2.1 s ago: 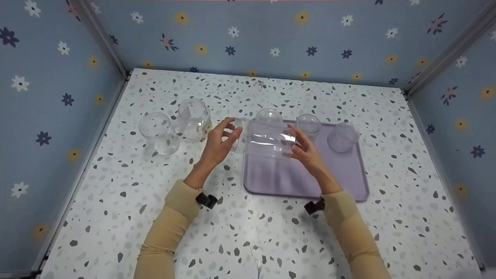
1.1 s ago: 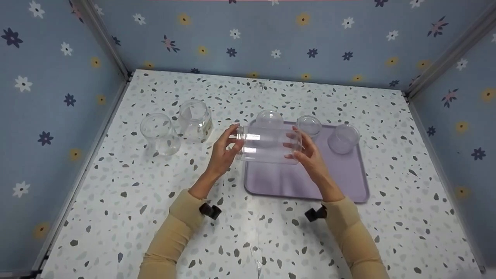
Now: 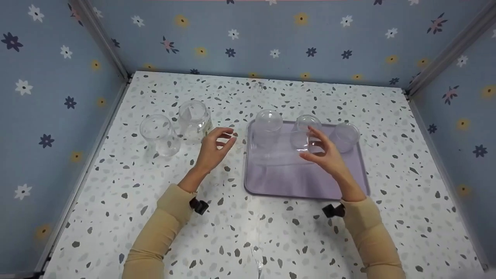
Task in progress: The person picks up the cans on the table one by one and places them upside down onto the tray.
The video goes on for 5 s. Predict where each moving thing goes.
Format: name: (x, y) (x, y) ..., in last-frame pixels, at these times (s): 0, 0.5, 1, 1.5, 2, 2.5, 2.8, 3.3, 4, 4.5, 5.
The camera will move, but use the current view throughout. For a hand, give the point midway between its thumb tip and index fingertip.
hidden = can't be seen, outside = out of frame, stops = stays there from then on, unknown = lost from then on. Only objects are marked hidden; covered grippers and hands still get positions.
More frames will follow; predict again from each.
tall clear round plastic jar: (284, 150) (298, 154) (312, 156) (327, 159) (338, 160) (349, 161) (354, 161) (355, 163) (356, 163) stops
square clear jar with yellow label: (195, 122) (195, 122) (195, 122) (195, 122) (195, 122) (195, 122) (195, 122) (196, 122) (195, 122) (199, 122) (207, 123)
left hand: (230, 131) (218, 121) (206, 112) (199, 106) (198, 105) (195, 104) (195, 103) (195, 104) (194, 106) (196, 105) (200, 104)
right hand: (299, 137) (307, 137) (315, 139) (326, 143) (338, 144) (348, 145) (351, 146) (352, 148) (353, 148) (348, 139) (341, 133)

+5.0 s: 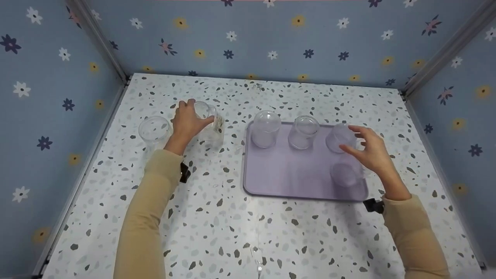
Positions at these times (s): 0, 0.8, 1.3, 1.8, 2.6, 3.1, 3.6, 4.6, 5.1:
square clear jar with yellow label: (206, 124) (219, 117) (224, 117) (235, 122) (258, 137) (269, 146) (275, 150) (281, 153) (293, 155)
left hand: (199, 105) (203, 104) (205, 107) (214, 115) (236, 128) (245, 136) (249, 141) (238, 136) (227, 131)
right hand: (339, 133) (322, 125) (313, 124) (303, 125) (288, 131) (287, 135) (285, 137) (290, 138) (294, 142)

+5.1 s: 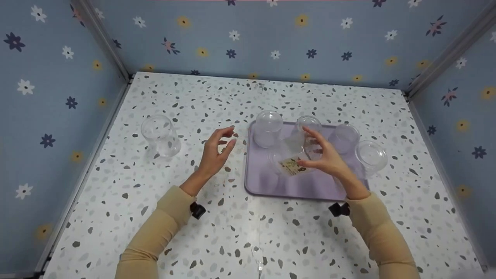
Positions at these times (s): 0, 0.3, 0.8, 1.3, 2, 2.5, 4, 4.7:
square clear jar with yellow label: (295, 155) (299, 156) (301, 160) (306, 164) (309, 165) stops
clear round plastic jar: (161, 136) (161, 136) (161, 136) (161, 136) (161, 136) (162, 136) (168, 137) (193, 138)
left hand: (229, 131) (222, 129) (201, 123) (182, 115) (164, 113) (161, 117) (165, 117) (183, 120)
right hand: (296, 142) (294, 144) (291, 150) (294, 155) (298, 158) (298, 159) (294, 150) (295, 137)

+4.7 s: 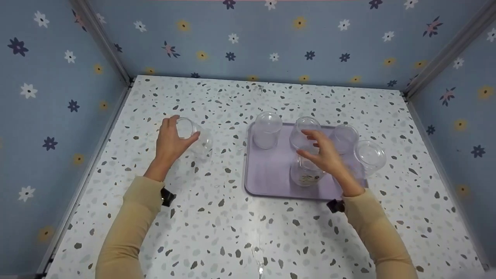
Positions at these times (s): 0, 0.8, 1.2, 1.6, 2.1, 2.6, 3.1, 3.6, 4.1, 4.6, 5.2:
clear round plastic jar: (193, 139) (218, 139) (231, 144) (243, 148) (257, 150) (259, 152) (261, 152) (261, 151) (262, 151) (269, 156) (267, 159)
left hand: (184, 121) (204, 126) (215, 130) (224, 134) (231, 137) (233, 139) (236, 138) (236, 136) (230, 131) (225, 126) (215, 118)
right hand: (294, 138) (292, 135) (287, 136) (281, 139) (275, 143) (275, 142) (275, 143) (273, 141) (275, 141) (269, 145) (260, 147)

